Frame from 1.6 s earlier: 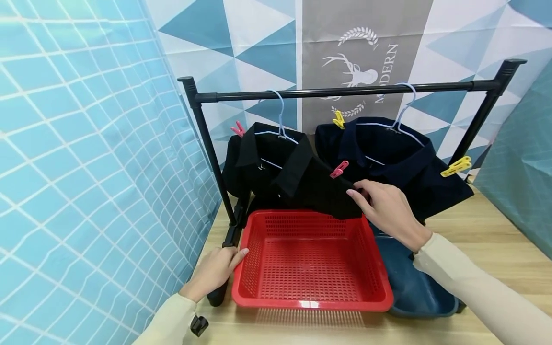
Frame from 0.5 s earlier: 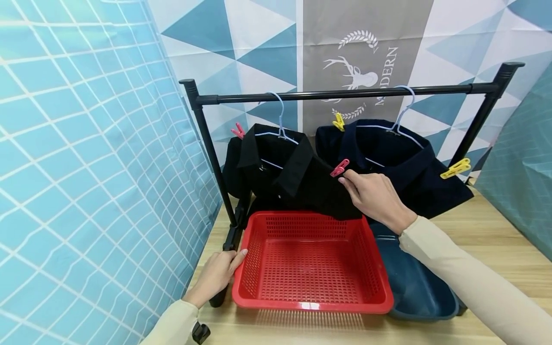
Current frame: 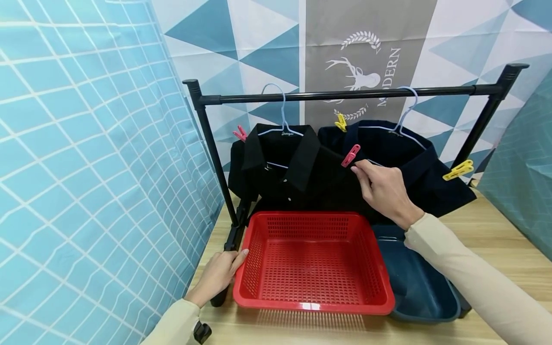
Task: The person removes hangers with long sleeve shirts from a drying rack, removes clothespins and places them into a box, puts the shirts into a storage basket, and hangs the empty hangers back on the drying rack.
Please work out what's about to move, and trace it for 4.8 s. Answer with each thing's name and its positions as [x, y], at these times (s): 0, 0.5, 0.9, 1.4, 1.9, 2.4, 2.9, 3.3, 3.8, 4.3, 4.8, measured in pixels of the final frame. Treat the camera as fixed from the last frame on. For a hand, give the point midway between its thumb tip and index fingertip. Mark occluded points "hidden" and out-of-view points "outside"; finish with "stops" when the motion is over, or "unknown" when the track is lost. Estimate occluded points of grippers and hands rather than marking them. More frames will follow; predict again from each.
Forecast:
black collared shirt: [298, 178] [310, 175] [317, 183] [324, 184] [320, 189] [314, 206] [310, 224] [307, 237] [307, 246] [305, 252] [304, 253]
light blue hanger: [285, 128] [306, 115] [315, 128] [320, 125] [322, 134] [319, 160] [310, 186] [306, 202] [307, 220] [305, 230] [304, 233]
pink clothespin: [350, 155] [376, 146] [390, 157] [400, 156] [408, 166] [405, 190] [393, 211] [386, 225] [382, 240] [377, 250] [375, 254]
pink clothespin: [241, 134] [248, 122] [251, 140] [249, 139] [245, 149] [240, 175] [235, 205] [235, 223] [240, 241] [241, 249] [241, 254]
left hand: [239, 263] [239, 264] [238, 266] [237, 267] [237, 266] [236, 266] [235, 266] [234, 268] [226, 280] [221, 278] [194, 241]
right hand: [351, 171] [376, 162] [390, 172] [401, 174] [408, 184] [404, 210] [394, 230] [390, 244] [385, 259] [379, 268] [376, 271]

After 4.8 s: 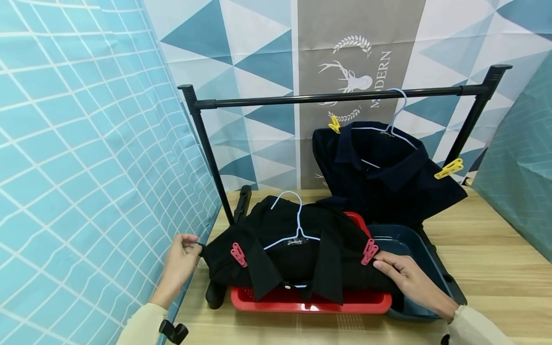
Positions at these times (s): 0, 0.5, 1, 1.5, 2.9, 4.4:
left hand: [191, 243] [229, 265] [231, 273] [232, 276] stops
right hand: [371, 269] [372, 268] [371, 268] [370, 266] [366, 259] [373, 247]

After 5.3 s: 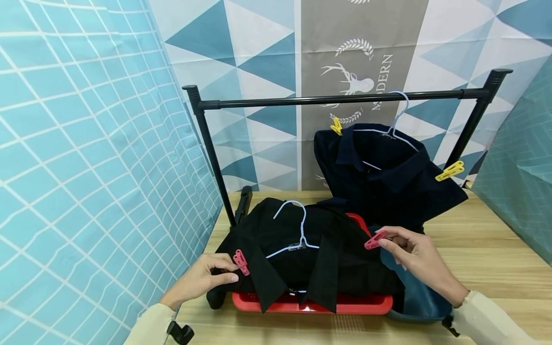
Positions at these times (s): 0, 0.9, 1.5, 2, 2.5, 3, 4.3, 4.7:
pink clothespin: [375, 241] [384, 239] [396, 240] [402, 243] [405, 247] [407, 250] stops
right hand: [379, 240] [388, 239] [397, 239] [404, 242] [402, 249] stops

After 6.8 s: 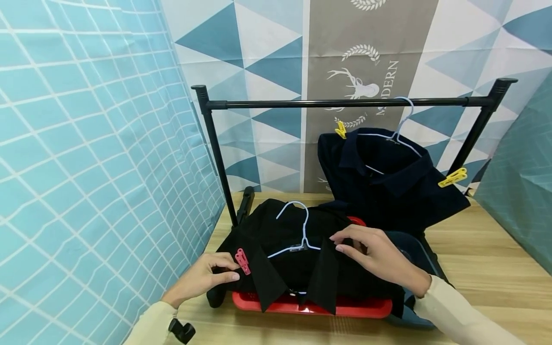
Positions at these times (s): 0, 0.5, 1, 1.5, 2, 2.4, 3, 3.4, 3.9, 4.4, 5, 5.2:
light blue hanger: [304, 243] [304, 244] [304, 231] [305, 230] [305, 241] stops
right hand: [333, 246] [309, 251] [281, 263] [256, 263] [246, 265] [237, 267] [228, 271] [230, 276] [233, 273] [233, 268] [233, 264] [235, 263]

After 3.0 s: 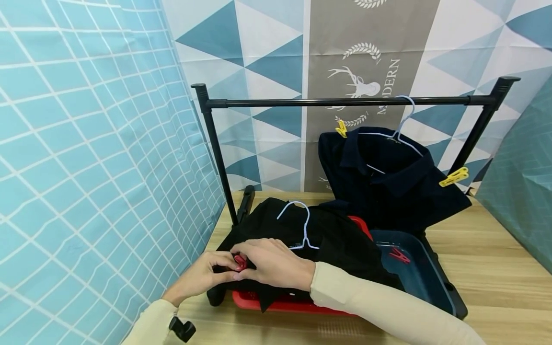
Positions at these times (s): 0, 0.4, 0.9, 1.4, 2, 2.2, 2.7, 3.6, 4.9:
light blue hanger: [306, 242] [306, 244] [306, 244] [306, 243] [306, 242] [306, 241] [306, 236] [306, 224] [304, 236]
pink clothespin: [241, 262] [241, 265] [240, 265] [239, 259] [245, 254] [247, 254] [259, 255] [276, 254] [300, 252]
right hand: [228, 270] [230, 275] [233, 272] [233, 267] [233, 263] [235, 262] [246, 261] [265, 255] [291, 252]

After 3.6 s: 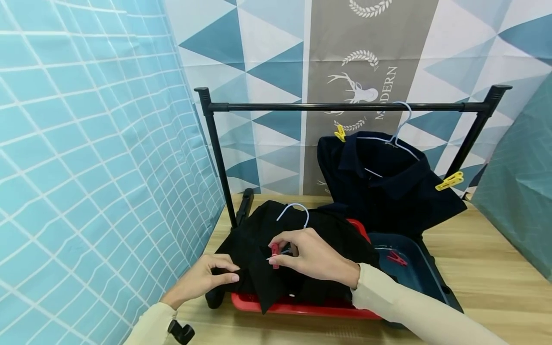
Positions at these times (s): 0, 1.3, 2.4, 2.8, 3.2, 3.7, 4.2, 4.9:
light blue hanger: [305, 226] [303, 238] [304, 244] stops
pink clothespin: [275, 255] [299, 253] [315, 253] [322, 250] [329, 248] [336, 247] [344, 244] [354, 245]
right hand: [265, 256] [291, 253] [308, 251] [316, 249] [324, 246] [331, 245] [341, 241] [351, 243]

